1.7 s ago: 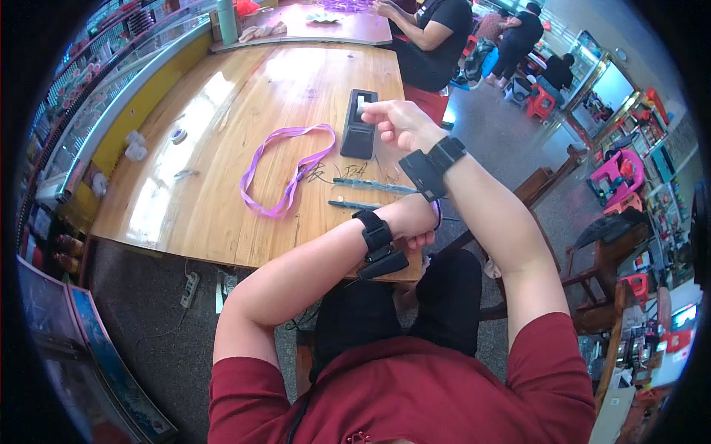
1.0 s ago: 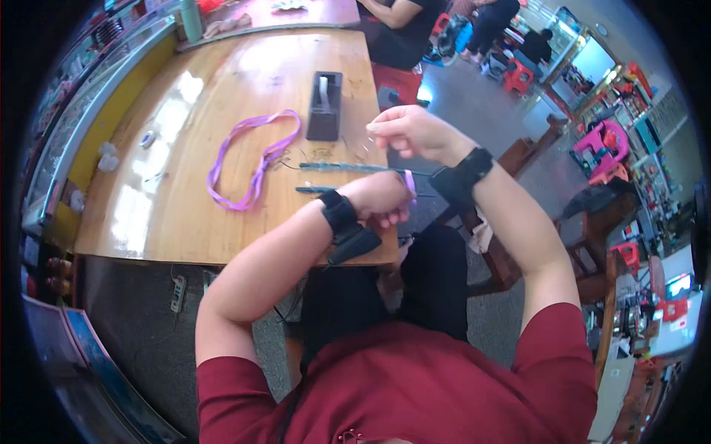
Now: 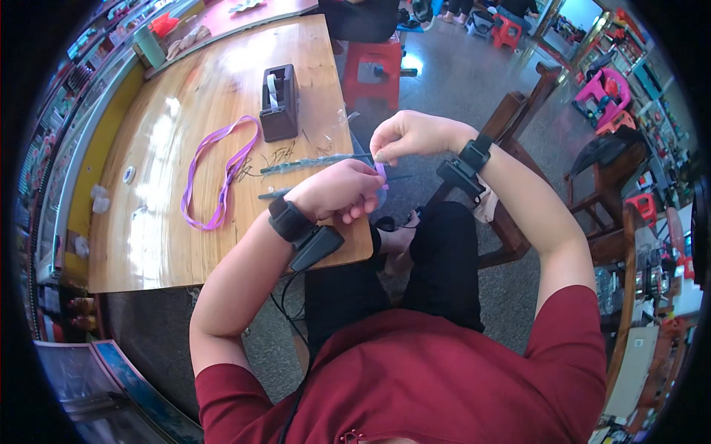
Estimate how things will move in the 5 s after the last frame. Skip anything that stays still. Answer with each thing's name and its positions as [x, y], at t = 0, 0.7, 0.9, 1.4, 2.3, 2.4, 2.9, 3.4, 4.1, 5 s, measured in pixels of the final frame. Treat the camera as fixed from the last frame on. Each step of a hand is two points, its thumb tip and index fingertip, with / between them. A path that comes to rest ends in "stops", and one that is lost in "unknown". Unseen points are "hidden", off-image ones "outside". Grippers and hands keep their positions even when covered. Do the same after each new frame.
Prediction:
right hand: [380, 158]/[380, 160] [376, 155]/[379, 157] [375, 156]/[378, 158] [369, 157]/[371, 158] [378, 162]/[380, 152] [381, 161]/[381, 149] [377, 166]/[374, 170] [411, 142]/[403, 152] [377, 170]/[366, 172] [384, 150]/[369, 164]

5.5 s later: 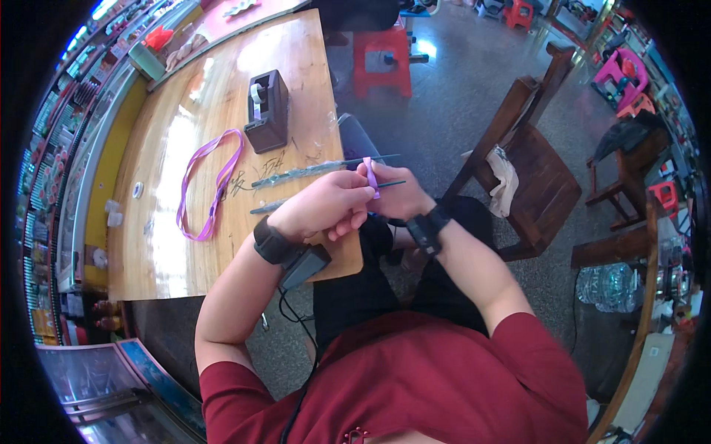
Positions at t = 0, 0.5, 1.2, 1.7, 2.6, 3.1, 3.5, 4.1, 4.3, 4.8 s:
small coil of purple ribbon: [371, 178] [372, 179] [419, 176] hidden hidden hidden hidden hidden hidden hidden
looped bunch of purple ribbons: [209, 183] [209, 183] [209, 183] [219, 176] [251, 258] [254, 265] [252, 252] [267, 178] stops
long purple ribbon: hidden hidden hidden hidden hidden hidden hidden [357, 196] [388, 176] [447, 157]
left hand: [372, 191]/[372, 205] [373, 191]/[372, 205] [369, 184]/[378, 181] [230, 170]/[226, 168] [291, 203]/[297, 214] [296, 198]/[306, 199] [299, 174]/[303, 184] [233, 136]/[237, 146] [217, 151]/[216, 158] [208, 170]/[208, 161]
right hand: [376, 160]/[358, 172] [380, 152]/[354, 171] [425, 177]/[410, 179] [384, 166]/[381, 161] [322, 229]/[314, 214] [309, 213]/[310, 211] [310, 204]/[308, 198] [387, 198]/[383, 187] [454, 189]/[449, 173] [520, 186]/[516, 165]

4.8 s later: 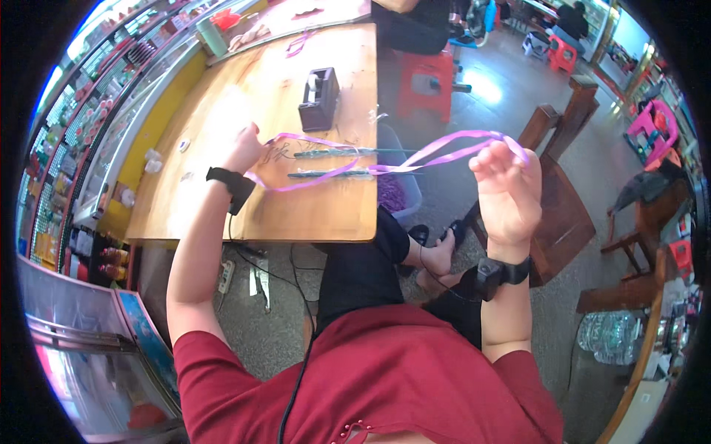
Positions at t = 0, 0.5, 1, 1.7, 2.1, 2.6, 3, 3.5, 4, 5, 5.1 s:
looped bunch of purple ribbons: [306, 160] [288, 163] stops
long purple ribbon: [455, 144] [437, 189] [448, 208] [454, 177] [461, 155] [462, 164] [443, 174] [419, 161] [398, 158] [403, 212] [401, 212]
left hand: [255, 139]/[256, 132] [439, 170]/[446, 150] [465, 160]/[475, 169] [444, 158]/[446, 174] [408, 118]/[433, 144] [438, 138]/[446, 157] [438, 183]/[440, 188] [390, 143]/[393, 144] [389, 148]/[394, 142] [388, 155]/[394, 150] [387, 156]/[393, 150]
right hand: [514, 174]/[512, 156] [465, 167]/[457, 157] [473, 176]/[463, 183] [478, 155]/[475, 145] [500, 159]/[499, 152] [475, 177]/[484, 157] [455, 156]/[452, 148] [429, 151]/[424, 145] [401, 156]/[398, 145] [405, 256]/[395, 261] [403, 260]/[394, 265]

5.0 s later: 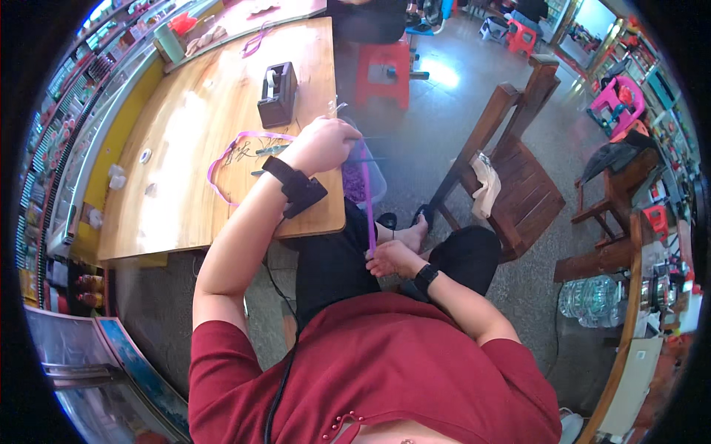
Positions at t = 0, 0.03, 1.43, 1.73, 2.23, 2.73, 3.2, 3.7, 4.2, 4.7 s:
long purple ribbon: [369, 200] [367, 201] [365, 213] [364, 211] [366, 214] [368, 226] [363, 197] [352, 106] [362, 158] [358, 161]
left hand: [349, 144]/[355, 138] [348, 145]/[354, 138] [374, 269]/[368, 269] [375, 268]/[368, 268] [375, 273]/[371, 272] [372, 324]/[381, 313] [364, 274]/[375, 242] [356, 121]/[353, 113] [356, 142]/[353, 143] [357, 140]/[354, 140]
right hand: [376, 245]/[366, 251] [374, 248]/[365, 255] [365, 192]/[360, 194] [357, 159]/[350, 161] [355, 166]/[352, 172] [358, 168]/[358, 182] [369, 202]/[352, 189] [346, 93]/[353, 95] [364, 169]/[362, 180] [362, 184]/[361, 179]

